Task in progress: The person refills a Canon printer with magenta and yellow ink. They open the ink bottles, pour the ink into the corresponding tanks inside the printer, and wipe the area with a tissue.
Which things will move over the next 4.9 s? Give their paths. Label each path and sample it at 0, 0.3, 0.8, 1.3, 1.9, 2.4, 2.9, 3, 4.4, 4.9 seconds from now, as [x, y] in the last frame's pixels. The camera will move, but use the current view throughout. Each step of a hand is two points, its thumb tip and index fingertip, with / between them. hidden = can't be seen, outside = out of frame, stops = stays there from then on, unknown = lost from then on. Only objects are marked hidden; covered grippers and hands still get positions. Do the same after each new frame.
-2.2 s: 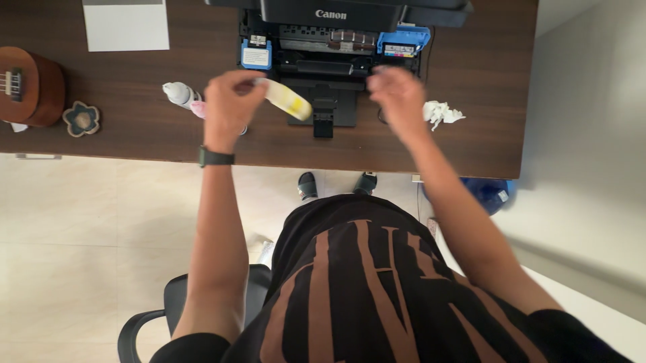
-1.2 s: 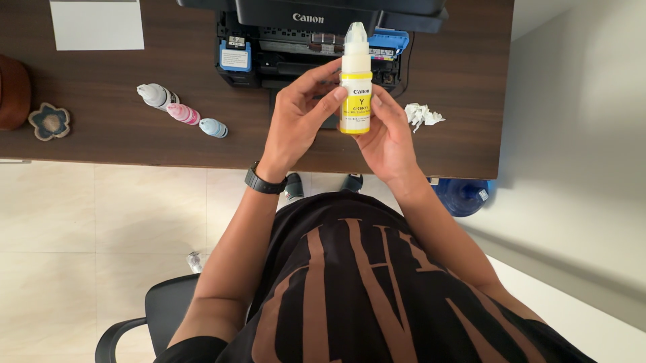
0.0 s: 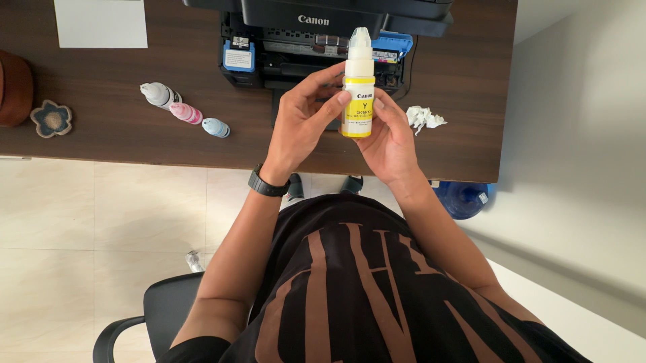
yellow Canon ink bottle: [358, 97] [358, 97] [354, 97] [347, 97] [353, 96] [356, 101] [371, 117] [371, 117] [369, 108] [368, 97]
translucent ink bottle cap: [360, 41] [359, 40] [357, 40] [343, 39] [356, 39] [360, 32] [377, 31] [377, 30] [386, 24] [376, 18]
left hand: [346, 97]/[347, 63] [345, 97]/[346, 63] [338, 95]/[344, 64] [336, 93]/[340, 62] [342, 103]/[340, 80] [341, 102]/[344, 78] [352, 126]/[350, 89] [352, 126]/[350, 89] [351, 124]/[347, 85] [346, 121]/[347, 79]
right hand: [381, 100]/[358, 88] [379, 101]/[362, 88] [375, 103]/[364, 89] [378, 105]/[365, 90] [359, 123]/[368, 97] [375, 123]/[377, 100] [393, 145]/[394, 122] [393, 145]/[394, 122] [375, 150]/[399, 113] [383, 145]/[401, 110]

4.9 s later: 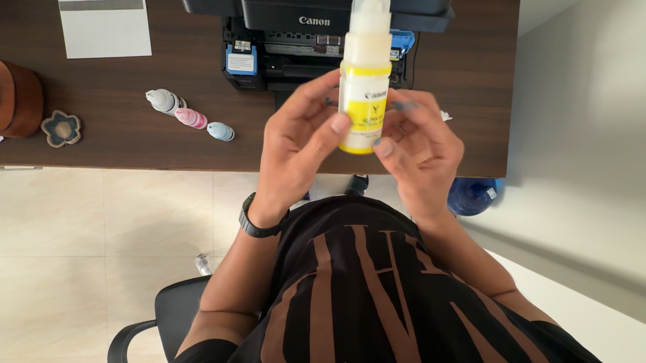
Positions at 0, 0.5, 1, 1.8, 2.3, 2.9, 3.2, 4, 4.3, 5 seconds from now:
translucent ink bottle cap: [370, 14] [369, 14] [376, 15] [370, 13] [374, 13] [374, 14] [373, 14] [379, 12] [383, 12] [370, 85]
left hand: [343, 120]/[343, 78] [339, 117]/[344, 72] [351, 124]/[346, 76] [336, 114]/[343, 71] [337, 113]/[346, 71] [340, 112]/[346, 72] [336, 114]/[346, 73] [346, 135]/[345, 71] [346, 136]/[346, 76] [347, 126]/[351, 72]
right hand: [382, 143]/[399, 107] [381, 144]/[395, 108] [378, 131]/[394, 99] [379, 136]/[391, 99] [380, 129]/[390, 99] [394, 112]/[392, 100] [387, 121]/[389, 101] [376, 139]/[396, 101] [381, 136]/[397, 102] [351, 125]/[363, 92]

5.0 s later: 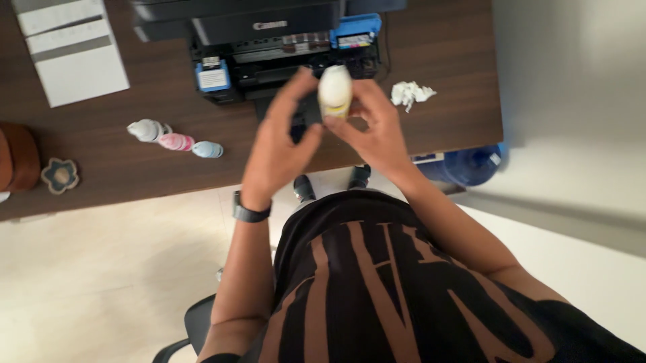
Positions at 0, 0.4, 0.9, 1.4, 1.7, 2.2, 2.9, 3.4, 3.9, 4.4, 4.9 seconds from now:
yellow Canon ink bottle: [335, 96] [343, 101] [337, 92] [348, 85] [353, 84] [352, 85] [358, 83] [364, 84] [384, 80] [404, 71] [431, 63]
translucent ink bottle cap: [335, 79] [324, 96] [314, 78] [329, 70] [336, 72] [328, 69] [332, 69] [348, 72] [318, 59] hidden hidden
left hand: [318, 124]/[310, 70] [333, 104]/[336, 78] [339, 70]/[310, 61] [341, 77]/[334, 62] [347, 84]/[350, 49] [351, 65]/[332, 37] [352, 71]/[331, 48] [358, 83]/[363, 47] [328, 61]/[333, 58] [353, 68]/[349, 57] [360, 67]/[353, 62]
right hand: [324, 122]/[331, 87] [362, 105]/[338, 91] [362, 91]/[345, 83] [375, 84]/[357, 77] [377, 85]/[357, 77] [381, 82]/[361, 73] [385, 82]/[367, 72] [389, 81]/[367, 75] [407, 74]/[384, 64] [425, 67]/[417, 56] [450, 51]/[428, 25]

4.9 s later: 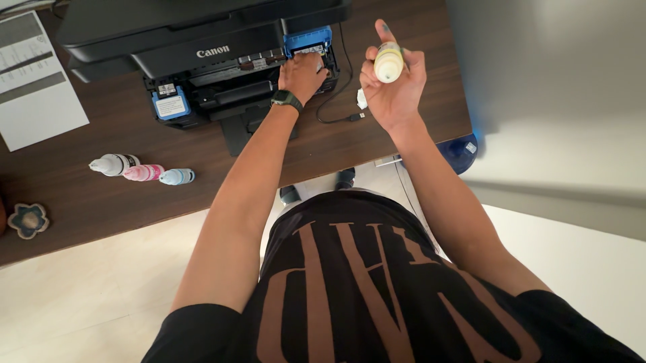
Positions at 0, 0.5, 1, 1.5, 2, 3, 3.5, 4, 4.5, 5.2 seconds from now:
yellow Canon ink bottle: [389, 63] [388, 59] [370, 57] [358, 58] [344, 55] stops
right hand: [405, 48]/[380, 25] [406, 45]/[380, 31] [379, 49]/[377, 49] [358, 54]/[366, 45] [335, 67]/[346, 43] [335, 66]/[346, 43] [328, 67]/[338, 48] stops

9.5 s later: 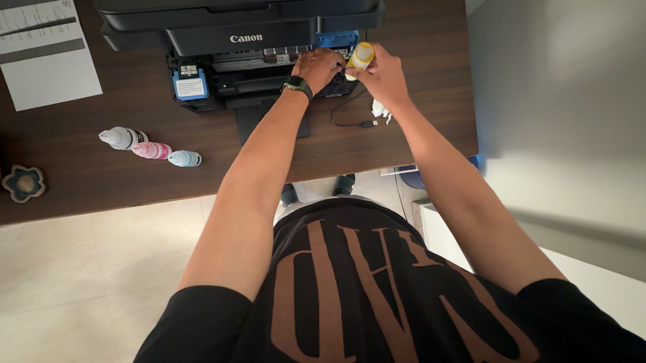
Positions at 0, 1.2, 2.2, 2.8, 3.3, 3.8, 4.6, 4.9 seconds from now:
yellow Canon ink bottle: [360, 57] [361, 60] [361, 59] [362, 61] [371, 62] [374, 71] [373, 82] [364, 82]
translucent ink bottle cap: hidden hidden hidden hidden hidden hidden [324, 43] [349, 54]
left hand: [338, 68]/[341, 66] [339, 70]/[342, 67] [339, 69]/[341, 67] [339, 69]/[342, 67] [340, 69]/[342, 66] [339, 72]/[339, 69] [331, 43]/[331, 39] [350, 56]/[348, 47]
right hand: [347, 73]/[361, 54] [348, 74]/[359, 55] [349, 72]/[359, 53] [350, 74]/[361, 54] [360, 69]/[374, 52] [369, 70]/[390, 55] [388, 79]/[375, 74] [380, 80]/[365, 73]

